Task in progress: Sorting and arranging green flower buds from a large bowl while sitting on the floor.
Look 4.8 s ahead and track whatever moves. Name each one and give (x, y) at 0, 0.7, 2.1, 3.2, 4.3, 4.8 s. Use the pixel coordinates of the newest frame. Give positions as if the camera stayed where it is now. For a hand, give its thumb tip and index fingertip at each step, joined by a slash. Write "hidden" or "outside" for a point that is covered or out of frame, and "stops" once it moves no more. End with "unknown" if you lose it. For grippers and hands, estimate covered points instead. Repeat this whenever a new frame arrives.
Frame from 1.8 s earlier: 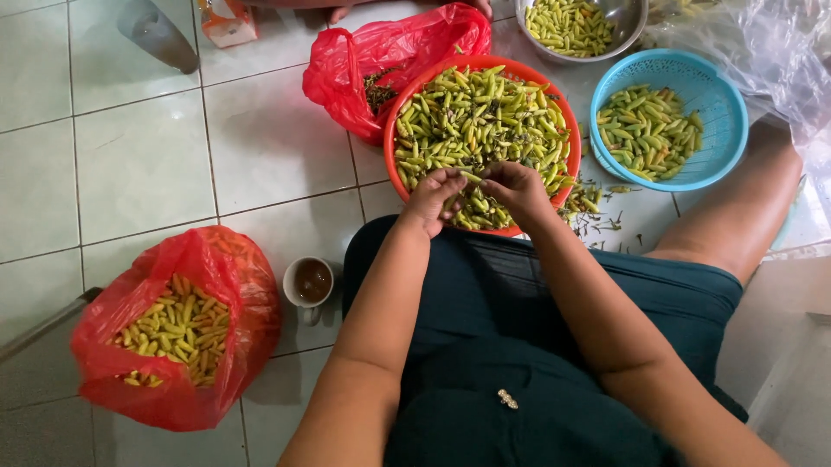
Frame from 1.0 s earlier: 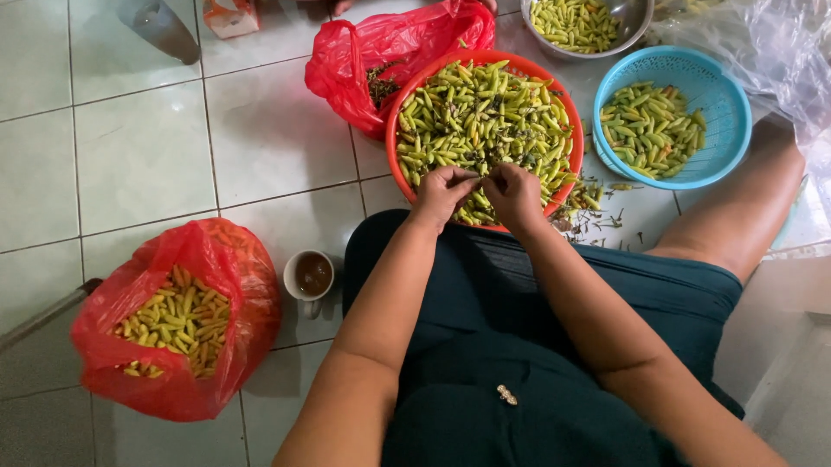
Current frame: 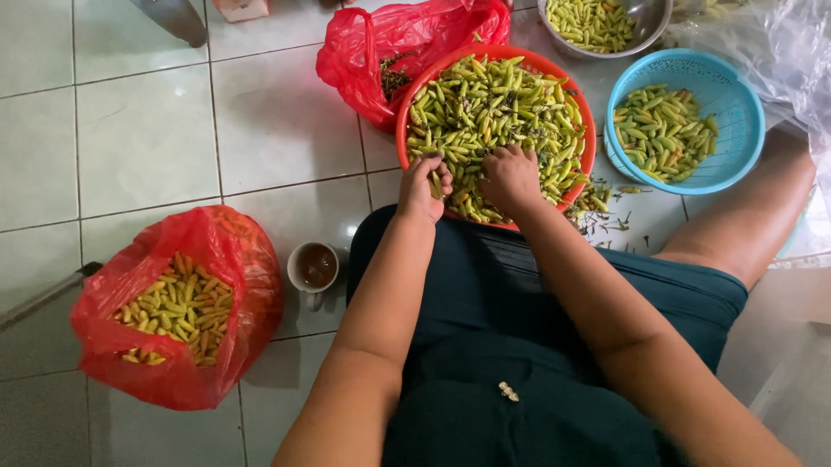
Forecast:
handful of green buds: (435, 183) (460, 182) (461, 190) (436, 180) (457, 189) (447, 182)
left hand: (438, 157)/(437, 155) (481, 172)/(478, 166) (486, 174)/(479, 181) (433, 157)/(441, 152) (479, 178)/(472, 183) (453, 156)/(453, 158)
right hand: (483, 180)/(491, 171) (491, 168)/(492, 165) (488, 171)/(491, 162) (477, 169)/(472, 167) (483, 167)/(494, 174) (524, 153)/(527, 150)

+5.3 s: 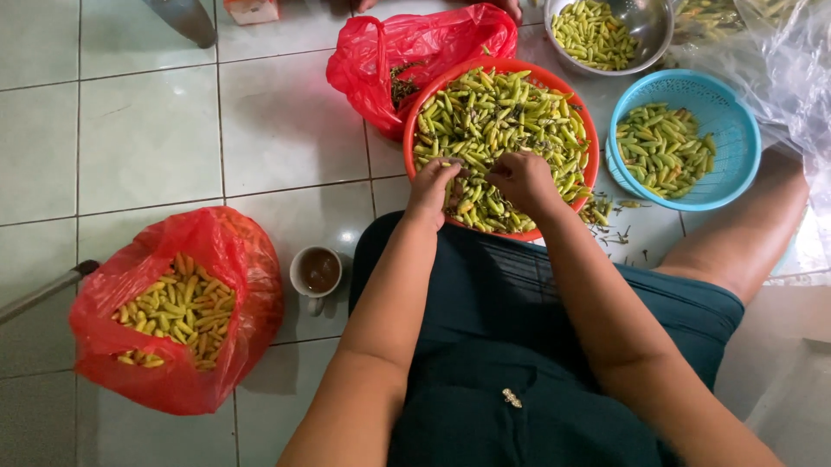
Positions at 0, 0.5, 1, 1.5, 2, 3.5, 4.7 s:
handful of green buds: (449, 185) (462, 193) (454, 189) (467, 195) (452, 197) (469, 193) (461, 188)
left hand: (458, 164)/(459, 161) (482, 184)/(476, 180) (458, 167)/(462, 159) (490, 189)/(484, 181) (462, 179)/(461, 173) (486, 188)/(483, 186) (481, 183)/(479, 176)
right hand: (486, 180)/(498, 176) (494, 193)/(500, 195) (487, 203)/(497, 200) (490, 193)/(499, 186) (491, 188)/(484, 183) (511, 176)/(513, 181) (484, 184)/(487, 181)

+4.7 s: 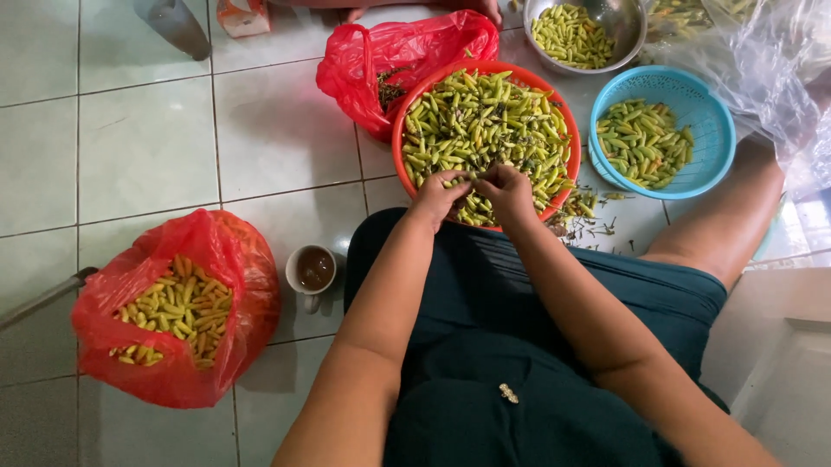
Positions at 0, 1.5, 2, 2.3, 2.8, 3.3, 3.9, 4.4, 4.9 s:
handful of green buds: (453, 188) (448, 195) (446, 194) (446, 192) (450, 188) (447, 186) (628, 131) hidden hidden
left hand: (473, 183)/(471, 176) (458, 167)/(450, 171) (454, 174)/(450, 166) (464, 177)/(460, 173) (473, 181)/(467, 178) (463, 175)/(459, 171) (617, 66)/(616, 101) (479, 138)/(497, 143) (392, 161)/(382, 153)
right hand: (475, 183)/(479, 180) (504, 167)/(508, 165) (474, 183)/(471, 179) (484, 182)/(483, 177) (485, 181)/(491, 181) (523, 168)/(524, 163) (696, 175)/(693, 175) (642, 174)/(640, 173) (569, 183)/(595, 159)

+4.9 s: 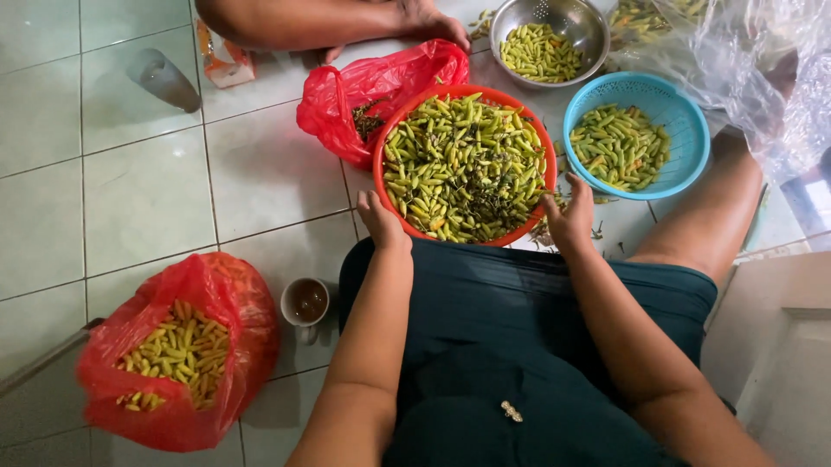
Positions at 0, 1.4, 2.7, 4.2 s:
left hand: (372, 189)/(364, 182) (379, 181)/(378, 181) (464, 205)/(456, 206) (467, 223)/(464, 210)
right hand: (545, 198)/(568, 173) (504, 188)/(507, 174) (468, 204)/(475, 202) (472, 211)/(476, 208)

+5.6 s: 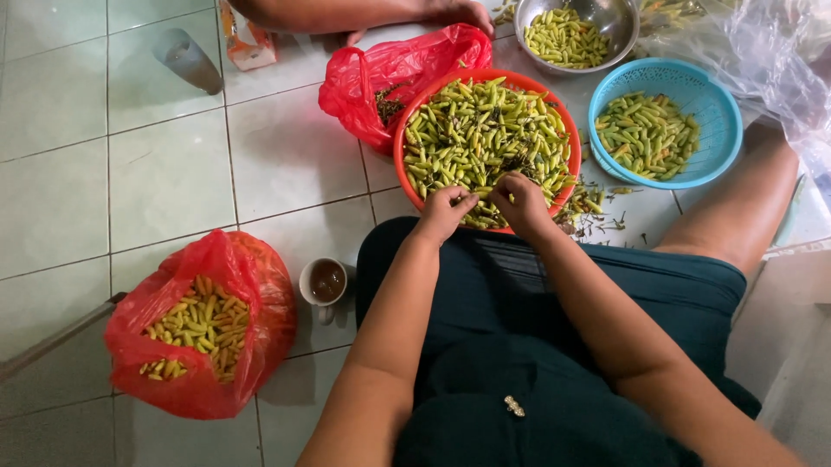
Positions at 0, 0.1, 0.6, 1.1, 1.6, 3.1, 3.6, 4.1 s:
handful of green buds: (465, 200) (466, 198) (449, 203) (450, 205) (466, 194) (444, 204) (461, 199) (463, 199)
left hand: (479, 198)/(474, 204) (480, 193)/(474, 201) (455, 187)/(462, 182) (460, 184)/(459, 186) (485, 190)/(480, 191) (448, 180)/(454, 184) (483, 194)/(475, 193) (474, 194)/(468, 198)
right hand: (489, 194)/(497, 197) (491, 191)/(497, 193) (500, 200)/(497, 202) (489, 207)/(492, 204) (489, 200)/(492, 186) (482, 189)/(489, 185) (482, 189)/(484, 182) (488, 172)/(498, 169)

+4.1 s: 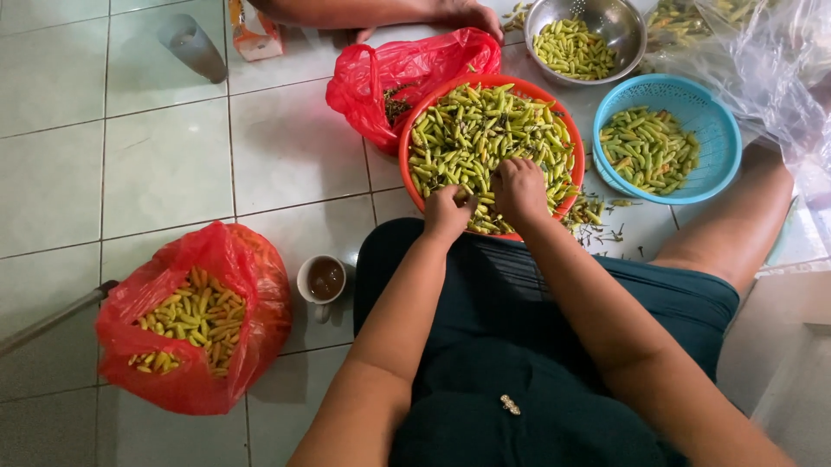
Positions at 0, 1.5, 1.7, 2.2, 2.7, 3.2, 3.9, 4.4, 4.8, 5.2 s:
handful of green buds: (465, 202) (433, 190) (429, 201) (440, 199) (438, 201) (433, 204) (421, 191) (424, 200) (441, 194) (438, 198)
left hand: (476, 198)/(470, 202) (451, 183)/(450, 180) (427, 182)/(431, 176) (457, 181)/(451, 183) (454, 186)/(452, 188) (433, 177)/(433, 179) (435, 179)/(434, 183) (427, 178)/(423, 183) (464, 187)/(458, 190) (456, 187)/(451, 191)
right hand: (491, 177)/(501, 174) (492, 174)/(496, 178) (472, 191)/(466, 184) (469, 178)/(471, 178) (481, 167)/(485, 171) (465, 187)/(471, 185) (483, 178)/(488, 184) (455, 190)/(458, 183) (469, 179)/(475, 192) (483, 173)/(495, 181)

